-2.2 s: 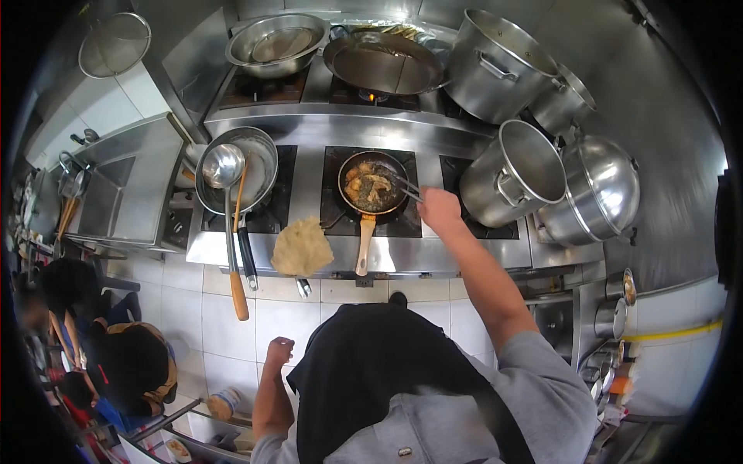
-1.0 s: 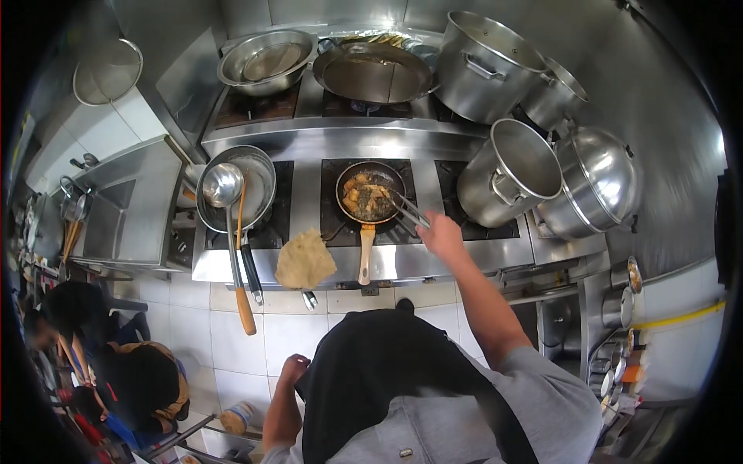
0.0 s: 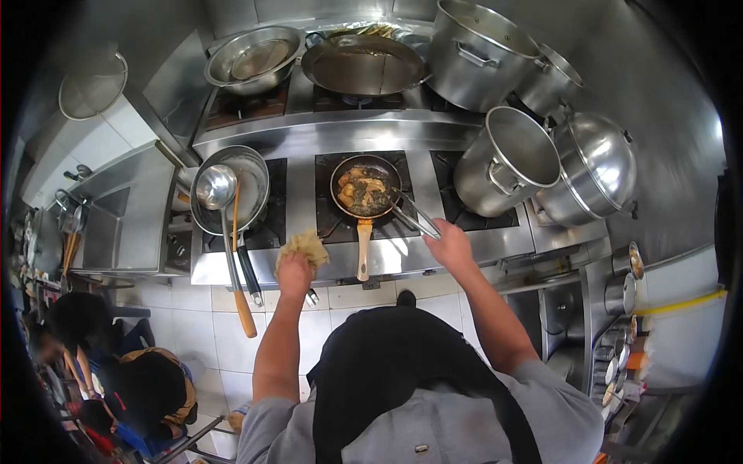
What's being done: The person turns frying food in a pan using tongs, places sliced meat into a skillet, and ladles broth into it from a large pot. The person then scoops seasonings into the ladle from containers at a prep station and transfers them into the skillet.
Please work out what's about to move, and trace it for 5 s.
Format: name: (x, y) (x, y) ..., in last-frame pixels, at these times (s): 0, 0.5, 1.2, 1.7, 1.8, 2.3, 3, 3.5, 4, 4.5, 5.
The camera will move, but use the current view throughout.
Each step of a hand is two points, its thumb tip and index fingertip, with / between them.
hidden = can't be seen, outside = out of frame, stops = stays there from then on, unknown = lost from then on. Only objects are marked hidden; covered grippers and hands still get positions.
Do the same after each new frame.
metal tongs: (416, 216) (410, 218) (383, 183) (386, 171) (388, 169) (376, 175) (399, 207) (394, 193) (384, 178) (377, 175) (373, 199)
left hand: (306, 260)/(305, 258) (316, 270)/(306, 252) (310, 372)/(305, 370) (308, 370)/(304, 368) (305, 358)/(302, 357) (299, 372)/(298, 374) (310, 338)/(309, 340) (311, 352)/(308, 354) (312, 360)/(309, 361) (306, 336)/(304, 338) (310, 360)/(308, 364)
right hand: (426, 237)/(435, 223) (423, 242)/(431, 227) (398, 193)/(400, 188) (396, 186)/(405, 176) (400, 185)/(408, 177) (392, 185)/(396, 180) (414, 226)/(419, 219) (408, 211)/(415, 204) (397, 193)/(405, 187) (391, 188)/(396, 181) (396, 211)/(396, 199)

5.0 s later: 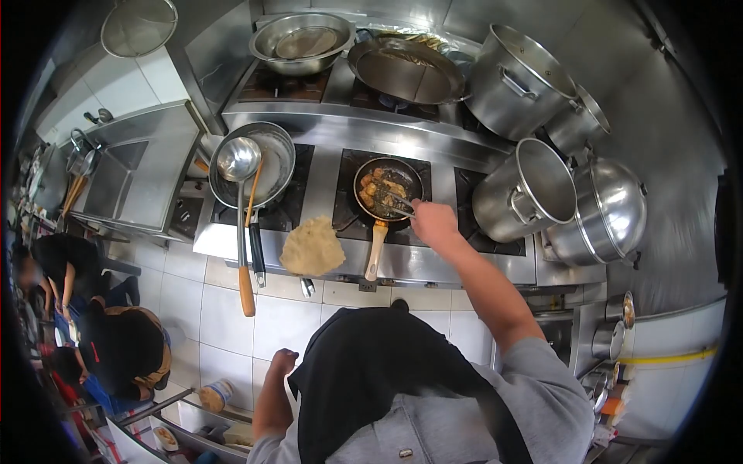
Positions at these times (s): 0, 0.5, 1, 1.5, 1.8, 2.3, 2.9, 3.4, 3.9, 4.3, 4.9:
metal tongs: (397, 204) (392, 195) (410, 190) (396, 193) (411, 185) (399, 197) (424, 215) (425, 209) (428, 207) (431, 208) (434, 209)
left hand: (299, 351)/(295, 355) (304, 342)/(300, 341) (300, 344)/(297, 346) (302, 348)/(298, 349) (299, 346)/(296, 347) (306, 338)/(304, 340) (370, 268)/(377, 273) (376, 251)/(369, 263) (377, 251)/(375, 264) (373, 248)/(373, 257) (379, 244)/(381, 255)
right hand: (417, 220)/(419, 209) (415, 204)/(416, 196) (426, 207)/(432, 199) (413, 208)/(418, 201) (425, 203)/(432, 198) (414, 210)/(419, 204) (434, 234)/(441, 227) (436, 230)/(441, 224) (437, 227)/(444, 223) (441, 228)/(449, 225) (445, 231)/(453, 227)

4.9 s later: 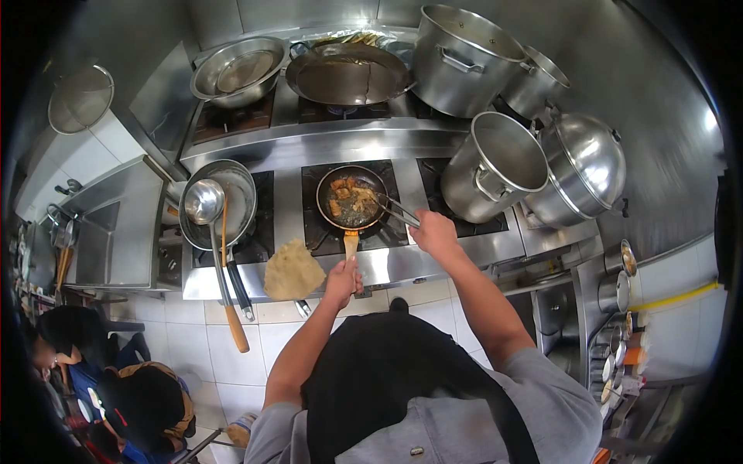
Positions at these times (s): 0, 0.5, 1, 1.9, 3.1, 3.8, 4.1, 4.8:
metal tongs: (397, 210) (382, 216) (383, 212) (387, 207) (374, 202) (394, 195) (389, 201) (387, 204)
left hand: (352, 257)/(357, 266) (313, 349)/(310, 350) (306, 362)/(303, 364) stops
right hand: (413, 230)/(421, 224) (403, 225)/(403, 219) (401, 223)/(401, 215) (407, 219)/(408, 214) (397, 217)/(396, 208) (409, 210)/(414, 203) (407, 212)/(410, 205) (404, 219)/(408, 215)

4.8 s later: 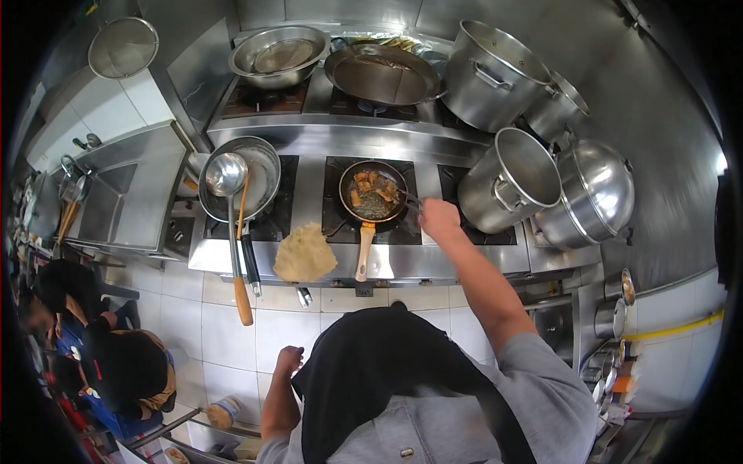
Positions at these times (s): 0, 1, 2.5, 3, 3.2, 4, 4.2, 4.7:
metal tongs: (409, 201) (379, 210) (417, 229) (397, 188) (402, 184) (409, 181) stops
right hand: (423, 217)/(427, 214) (399, 223)/(401, 219) (428, 251)/(437, 245) (407, 199)/(413, 195) (415, 198)/(419, 194) (424, 198)/(429, 192) (421, 200)/(426, 196) (423, 205)/(431, 202)

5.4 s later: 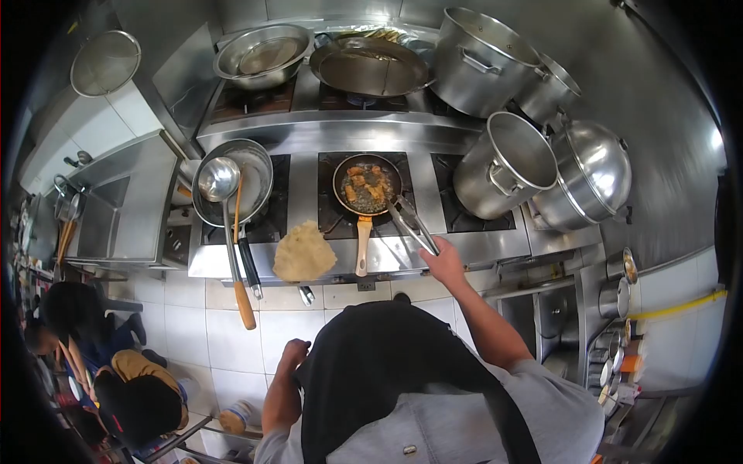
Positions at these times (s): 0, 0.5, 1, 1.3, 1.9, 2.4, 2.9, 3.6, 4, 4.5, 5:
metal tongs: (413, 226) (408, 224) (414, 216) (425, 216) (408, 220) (405, 212) (397, 179) (401, 181) (400, 185) (414, 207) (356, 205)
left hand: (311, 350)/(308, 345) (315, 344)/(313, 344) (305, 367)/(300, 365) (311, 411)/(303, 411) (312, 392)/(306, 392) (313, 388)/(308, 389) (316, 392)/(312, 393) (319, 404)/(315, 405) (316, 394)/(312, 395) (313, 384)/(310, 384) (310, 398)/(307, 397)
right hand: (422, 251)/(427, 241) (417, 248)/(422, 240) (422, 237)/(425, 232) (428, 235)/(431, 230) (419, 243)/(421, 237) (416, 233)/(419, 226) (412, 195)/(417, 188) (417, 195)/(422, 190) (414, 202)/(421, 196) (426, 228)/(433, 220) (372, 229)/(374, 226)

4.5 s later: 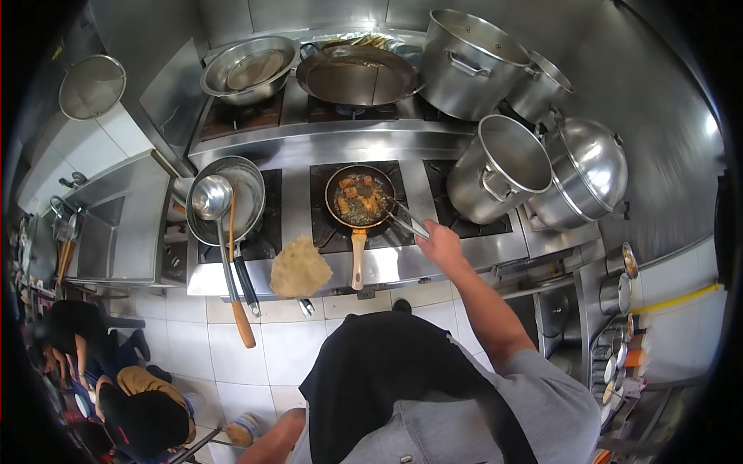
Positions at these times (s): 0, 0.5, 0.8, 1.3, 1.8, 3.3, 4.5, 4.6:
metal tongs: (406, 218) (348, 220) (284, 232) (267, 230) (254, 229) hidden hidden hidden
steel bowl of marinated meat: hidden hidden hidden hidden outside (542, 373) (623, 395) (623, 395)
left hand: (315, 397)/(312, 397) (312, 411)/(309, 410) (296, 306)/(294, 310) (270, 282)/(273, 284) (345, 439)/(348, 435) (510, 378)/(504, 367) (596, 384)/(593, 379) (595, 384)/(593, 378)
right hand: (419, 239)/(427, 230) (365, 244)/(367, 240) (287, 250)/(295, 257) (249, 239)/(257, 241) (243, 226)/(254, 222) (620, 393)/(620, 392) (615, 411)/(614, 411) (618, 411)/(616, 411)

